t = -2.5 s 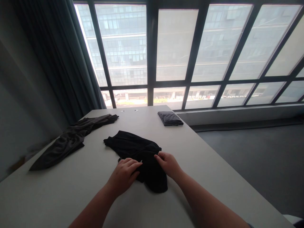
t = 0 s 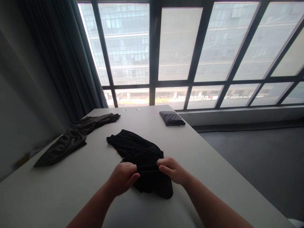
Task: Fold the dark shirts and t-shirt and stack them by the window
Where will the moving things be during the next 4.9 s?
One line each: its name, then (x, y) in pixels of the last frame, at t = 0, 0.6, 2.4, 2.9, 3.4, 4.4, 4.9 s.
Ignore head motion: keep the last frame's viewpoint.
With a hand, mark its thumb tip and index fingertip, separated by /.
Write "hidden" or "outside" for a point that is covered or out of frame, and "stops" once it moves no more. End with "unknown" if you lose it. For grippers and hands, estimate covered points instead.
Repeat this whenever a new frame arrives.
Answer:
black polo shirt with striped sleeve: (143, 161) (140, 159) (139, 160) (136, 165) (138, 162) (138, 167) (142, 172)
left hand: (140, 173)/(132, 178) (130, 160)/(127, 168) (125, 153)/(130, 152) (119, 154)/(122, 152) (136, 162)/(136, 155) (121, 165)/(125, 156) (130, 169)/(135, 157)
right hand: (157, 168)/(168, 171) (157, 168)/(150, 163) (164, 156)/(164, 156) (161, 154)/(161, 151) (150, 177)/(144, 162) (161, 157)/(157, 144) (157, 158)/(156, 156)

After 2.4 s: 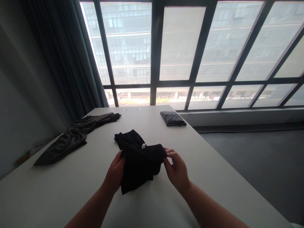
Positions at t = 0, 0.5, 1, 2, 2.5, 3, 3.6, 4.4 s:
black polo shirt with striped sleeve: (139, 161) (136, 166) (138, 163) (138, 167) (142, 173) (141, 173) (136, 108) (147, 114)
left hand: (125, 154)/(130, 153) (119, 154)/(122, 152) (136, 163)/(137, 155) (121, 166)/(125, 157) (130, 170)/(135, 157) (128, 159)/(128, 156) (98, 78)/(102, 82) outside
right hand: (164, 157)/(165, 157) (161, 155)/(162, 152) (150, 178)/(144, 163) (161, 159)/(158, 145) (157, 160)/(156, 156) (163, 159)/(160, 162) (171, 69)/(166, 76) outside

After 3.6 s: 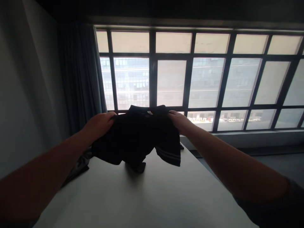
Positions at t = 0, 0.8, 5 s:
black polo shirt with striped sleeve: (140, 137) (149, 143) (147, 195)
left hand: (116, 118)/(117, 119) (103, 78)/(96, 73) outside
right hand: (163, 113)/(161, 115) (183, 66)/(185, 63) (176, 192)/(172, 177)

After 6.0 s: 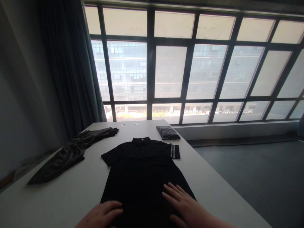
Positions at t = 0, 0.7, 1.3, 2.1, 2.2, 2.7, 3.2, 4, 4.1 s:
right hand: (169, 216)/(160, 193) (152, 151)/(153, 146) (155, 149)/(158, 143) (169, 147)/(174, 144) (169, 147)/(175, 144) (170, 146)/(177, 144) unknown

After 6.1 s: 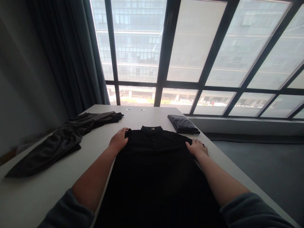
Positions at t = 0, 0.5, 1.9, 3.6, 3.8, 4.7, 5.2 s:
left hand: (127, 138)/(128, 129) (127, 144)/(129, 139) (116, 151)/(116, 152) unknown
right hand: (187, 142)/(194, 139) (187, 142)/(194, 139) (124, 138)/(125, 132) (123, 138)/(124, 131) (124, 137)/(125, 131) (135, 133)/(134, 130) (177, 144)/(174, 140)

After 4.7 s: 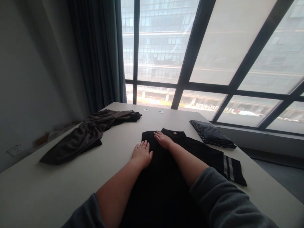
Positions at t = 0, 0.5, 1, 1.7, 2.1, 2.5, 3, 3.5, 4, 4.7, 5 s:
black polo shirt with striped sleeve: (172, 182) (172, 182) (172, 182) (172, 182) (172, 179) (171, 180) (170, 180) (174, 181) (170, 180) (165, 179) (166, 179)
left hand: (152, 151)/(149, 143) (150, 148)/(148, 143) (148, 148)/(146, 143) (200, 147)/(196, 141) (207, 150)/(199, 144) (217, 164)/(203, 151) (217, 166)/(205, 153) (221, 171)/(206, 151) (212, 156)/(201, 144) (196, 149)/(190, 144) (207, 159)/(206, 154)
right hand: (154, 136)/(153, 133) (207, 156)/(201, 151) (228, 166)/(226, 158) (237, 166)/(235, 151) (238, 165)/(236, 155) (235, 163)/(235, 160) (233, 166)/(225, 155) (234, 156)/(224, 145) (226, 158)/(217, 145) (230, 169)/(224, 165) (227, 177)/(227, 176)

